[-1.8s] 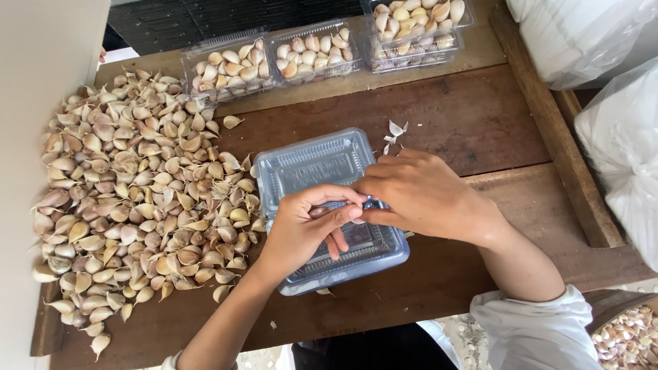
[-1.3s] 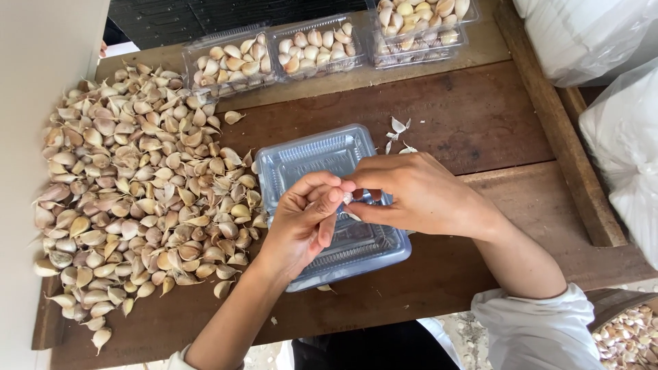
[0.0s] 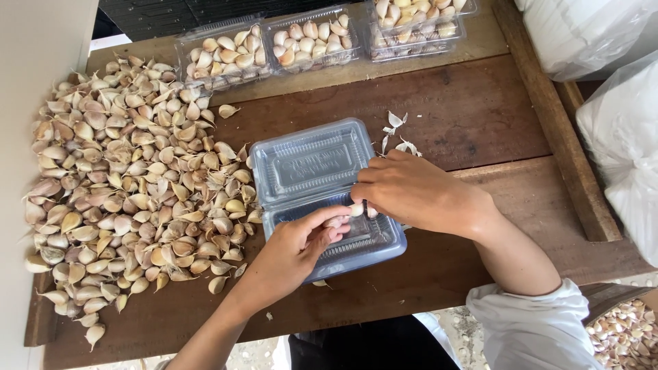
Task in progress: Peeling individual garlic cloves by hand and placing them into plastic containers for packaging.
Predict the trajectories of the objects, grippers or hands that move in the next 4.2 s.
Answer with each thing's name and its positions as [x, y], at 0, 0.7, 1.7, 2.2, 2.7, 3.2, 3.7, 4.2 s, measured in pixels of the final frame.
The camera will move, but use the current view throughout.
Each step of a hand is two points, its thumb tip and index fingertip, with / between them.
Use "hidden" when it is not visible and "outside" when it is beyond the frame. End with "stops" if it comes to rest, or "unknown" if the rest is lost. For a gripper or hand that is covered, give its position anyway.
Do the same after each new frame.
purple garlic clove: hidden [349, 217] [352, 200] [353, 203] hidden hidden hidden hidden
left hand: [337, 230]/[354, 208] [344, 221]/[354, 213] [347, 207]/[347, 209] [341, 220]/[353, 216] [213, 210]/[213, 196] [241, 215]/[229, 201] [244, 223]/[230, 216] [222, 217]/[216, 197]
right hand: [379, 200]/[374, 210] [372, 214]/[369, 209] [376, 207]/[375, 202] [376, 207]/[370, 204] [335, 222]/[328, 218] [245, 207]/[241, 203] [246, 192]/[250, 202] [242, 189]/[245, 194]

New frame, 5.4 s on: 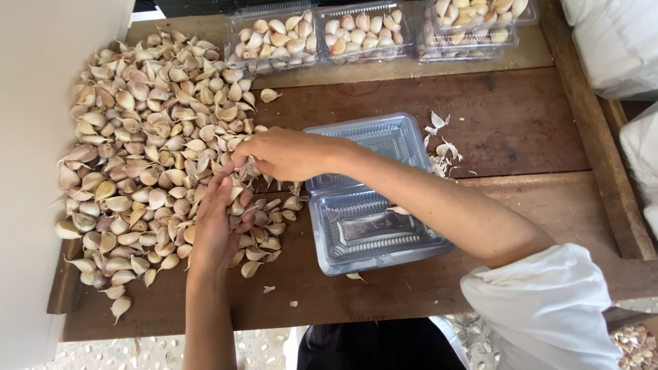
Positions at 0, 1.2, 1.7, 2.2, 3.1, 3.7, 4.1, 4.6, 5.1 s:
large cream garlic clove with papery skin: hidden hidden hidden hidden [325, 182] [348, 172] [338, 177] [345, 194] [346, 191]
pointed beige garlic clove: hidden [229, 196] [265, 230] [301, 263] [283, 253] [326, 197] [322, 183] [325, 194] [324, 190]
yellowish garlic clove: [235, 193] [211, 181] [227, 182] [244, 211] hidden hidden [311, 197] [317, 209] [316, 206]
left hand: [223, 179]/[234, 167] [200, 183]/[212, 163] [229, 185]/[237, 164] [264, 197]/[274, 194] [277, 252]/[296, 244] [330, 172]/[340, 162] [333, 188]/[337, 163] [347, 205]/[353, 177] [344, 200]/[356, 176]
right hand: [255, 163]/[238, 171] [240, 205]/[257, 207] [245, 176]/[248, 186] [270, 182]/[255, 185] [328, 199]/[298, 185] [366, 185]/[332, 153] [356, 187]/[344, 184] [365, 181]/[355, 174] [447, 180]/[438, 178]

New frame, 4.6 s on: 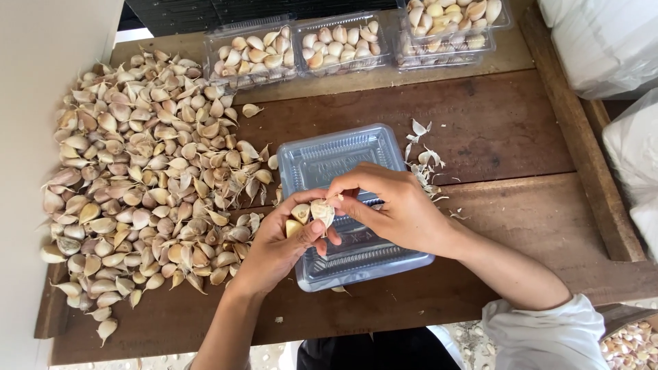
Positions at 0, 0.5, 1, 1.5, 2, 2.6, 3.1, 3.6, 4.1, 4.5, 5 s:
large cream garlic clove with papery skin: [322, 212] [320, 210] [327, 225] [321, 212] [329, 204] [328, 213] [322, 204] stops
left hand: [323, 223]/[330, 193] [316, 220]/[331, 194] [319, 229]/[326, 213] [323, 219]/[317, 201] [316, 215]/[315, 195] [322, 224]/[324, 209] [320, 218]/[317, 205] [319, 217]/[315, 200] [313, 213]/[311, 199] stops
right hand: [336, 200]/[325, 195] [423, 195]/[415, 192] [357, 244]/[337, 206] [336, 225]/[312, 195] [343, 214]/[310, 184] [330, 222]/[312, 207] [335, 205]/[321, 190] [336, 202]/[319, 197] [335, 203]/[320, 194] [343, 203]/[328, 199] [341, 209]/[327, 204]

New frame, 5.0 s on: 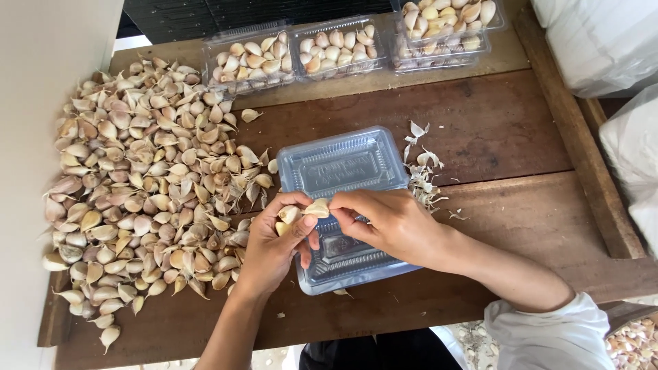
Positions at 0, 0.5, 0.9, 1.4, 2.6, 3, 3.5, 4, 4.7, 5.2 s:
large cream garlic clove with papery skin: [318, 209] [323, 215] [324, 216] [328, 221] [326, 237] [329, 246] [324, 239] [319, 242] [377, 217] [354, 224]
pointed beige garlic clove: [289, 214] [292, 217] [292, 218] [293, 221] [301, 234] [302, 242] [296, 229] [293, 224] [306, 219] [302, 214]
yellowish garlic clove: [282, 228] [284, 231] [285, 232] [285, 233] [291, 247] [289, 251] [285, 241] [282, 237] [294, 231] [290, 232]
thin strip of garlic skin: hidden hidden hidden hidden [339, 214] [378, 149] [411, 166] hidden hidden hidden
left hand: [312, 217]/[311, 205] [316, 221]/[317, 209] [319, 225]/[318, 212] [319, 226]/[324, 214] [320, 247]/[332, 204] [322, 255]/[343, 209] [314, 232]/[327, 225] [307, 224]/[317, 224] [315, 230]/[327, 191] [303, 215]/[312, 182]
right hand: [342, 212]/[328, 208] [348, 204]/[336, 200] [352, 215]/[335, 215] [347, 210]/[340, 209] [352, 198]/[350, 204] [395, 148]/[401, 155] [427, 173]/[433, 172] [330, 250]/[310, 233] [381, 228]/[372, 223] [370, 225]/[374, 227]

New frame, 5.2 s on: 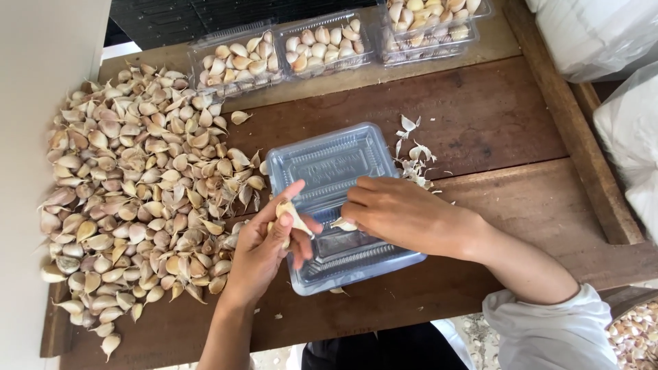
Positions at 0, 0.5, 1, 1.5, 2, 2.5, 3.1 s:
large cream garlic clove with papery skin: [345, 223] [345, 225] [334, 231] hidden hidden hidden hidden
pointed beige garlic clove: [291, 216] [309, 210] [314, 220] [313, 224] [309, 226] stops
left hand: [290, 217]/[300, 182] [299, 223]/[310, 193] [311, 234]/[312, 196] [309, 232]/[322, 208] [298, 228]/[318, 211] stops
right hand: [361, 223]/[365, 225] [346, 230]/[337, 224] [337, 226]/[314, 213] [333, 220]/[314, 218] [325, 235]/[302, 221] [321, 234]/[301, 224] [323, 226]/[312, 226]

